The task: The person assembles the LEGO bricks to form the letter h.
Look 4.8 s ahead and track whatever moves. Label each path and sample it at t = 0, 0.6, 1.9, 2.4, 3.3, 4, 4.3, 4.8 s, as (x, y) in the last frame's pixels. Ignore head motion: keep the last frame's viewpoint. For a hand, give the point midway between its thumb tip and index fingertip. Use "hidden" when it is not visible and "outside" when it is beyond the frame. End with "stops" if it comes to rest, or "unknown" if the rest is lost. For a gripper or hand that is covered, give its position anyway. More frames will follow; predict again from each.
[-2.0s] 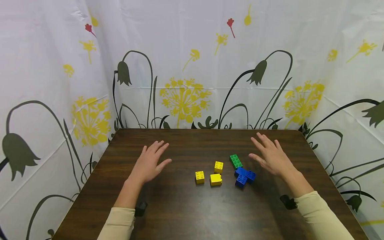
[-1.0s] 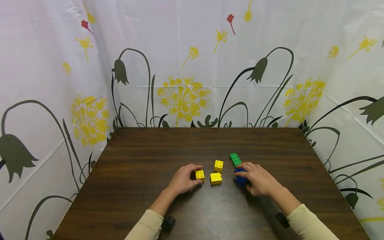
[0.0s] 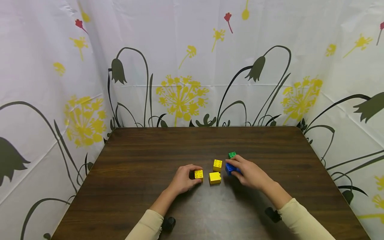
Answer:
blue square brick: (230, 169) (204, 169) (199, 171) stops
right hand: (220, 167) (195, 167) (190, 168) stops

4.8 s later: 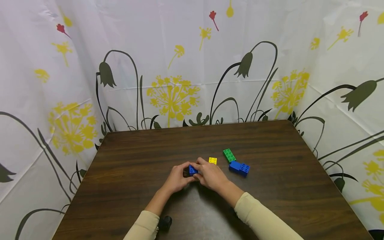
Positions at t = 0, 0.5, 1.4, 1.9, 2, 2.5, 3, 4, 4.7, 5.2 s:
yellow square brick: hidden hidden (211, 175) (211, 175) (211, 175) (213, 174) (219, 181) stops
blue square brick: (235, 167) (235, 167) (234, 165) (234, 166) (234, 166) (234, 166) (235, 166) (230, 160) (218, 173) (219, 174)
left hand: (190, 171) (190, 171) (187, 168) (198, 175) (205, 179) (208, 179) (213, 178) stops
right hand: (185, 169) (186, 169) (223, 162) (224, 164) (224, 164) (224, 164) (225, 164) (221, 158) (210, 172) (210, 173)

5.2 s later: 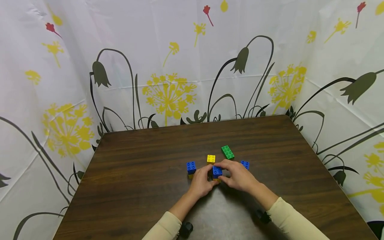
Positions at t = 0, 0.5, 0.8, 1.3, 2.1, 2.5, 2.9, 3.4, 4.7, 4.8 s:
yellow square brick: (191, 176) (191, 176) (191, 176) (191, 176) hidden hidden (196, 180) hidden (200, 182) (200, 182)
blue square brick: (191, 167) (191, 167) (191, 167) (191, 167) (191, 167) (191, 168) (195, 171) (196, 171) stops
left hand: (211, 173) (211, 174) (211, 174) (211, 174) (195, 176) (185, 166) (191, 171) (193, 170) stops
right hand: (208, 171) (208, 172) (208, 172) (208, 171) (208, 171) (205, 170) (203, 169) (209, 164) (220, 157) (219, 156)

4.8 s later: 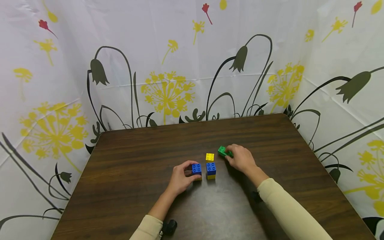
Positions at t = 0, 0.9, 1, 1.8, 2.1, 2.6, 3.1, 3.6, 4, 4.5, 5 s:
green rectangular brick: (224, 151) (201, 162) (200, 163) (198, 165) (198, 165) (200, 165) stops
right hand: (217, 154) (195, 163) (195, 165) (192, 167) (191, 167) (192, 165) (199, 164) stops

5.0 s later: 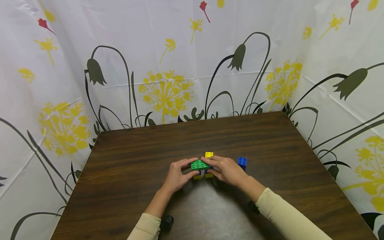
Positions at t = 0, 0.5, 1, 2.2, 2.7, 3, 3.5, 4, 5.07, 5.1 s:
yellow square brick: (209, 155) (209, 155) (209, 155) (211, 152) (198, 154) (195, 157) (195, 161) stops
right hand: (197, 164) (201, 156) (204, 157) (204, 152) (192, 152) (189, 156) (188, 161) (188, 164) stops

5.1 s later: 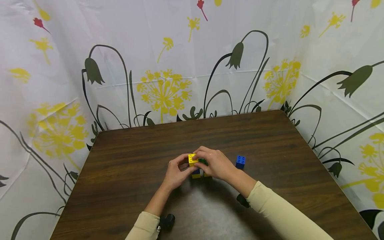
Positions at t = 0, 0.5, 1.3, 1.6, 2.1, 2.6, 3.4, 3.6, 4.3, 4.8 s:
blue square brick: (240, 161) (240, 161) (240, 161) (239, 161) (239, 160) (233, 154) (201, 147) (194, 147) (191, 153) (191, 154)
right hand: (186, 163) (187, 162) (226, 157) (230, 160) (230, 158) (224, 151) (192, 146) (186, 147) (183, 152) (183, 153)

